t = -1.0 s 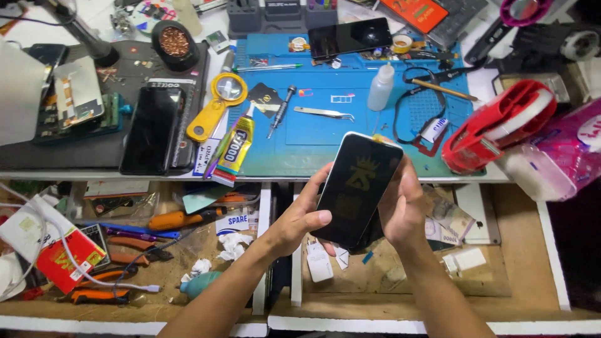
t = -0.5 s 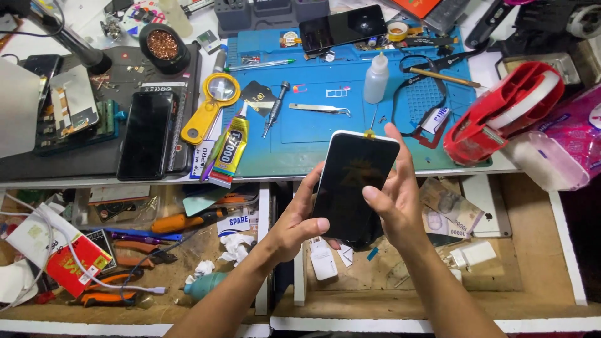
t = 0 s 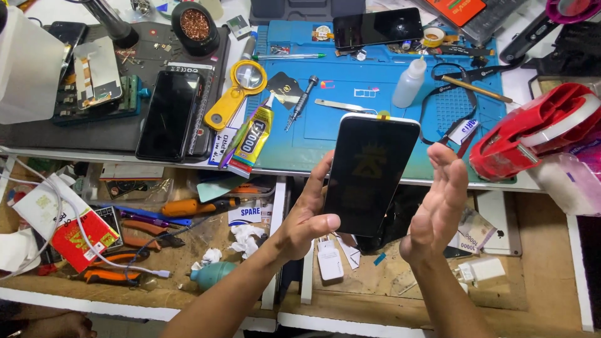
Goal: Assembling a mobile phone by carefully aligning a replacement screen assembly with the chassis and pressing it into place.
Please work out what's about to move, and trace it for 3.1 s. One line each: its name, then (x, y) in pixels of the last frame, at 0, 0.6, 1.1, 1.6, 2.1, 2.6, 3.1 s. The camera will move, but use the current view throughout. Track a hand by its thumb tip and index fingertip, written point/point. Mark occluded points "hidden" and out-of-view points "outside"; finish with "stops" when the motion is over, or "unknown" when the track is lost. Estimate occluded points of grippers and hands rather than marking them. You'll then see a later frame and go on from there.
left hand: (336, 226)/(341, 151) (328, 217)/(326, 148) (346, 232)/(349, 161) (345, 230)/(347, 158) (335, 227)/(333, 153) stops
right hand: (421, 219)/(465, 160) (438, 226)/(408, 189) (385, 218)/(367, 181) (390, 208)/(369, 174) (399, 206)/(379, 173) (390, 210)/(369, 176) (394, 220)/(377, 180)

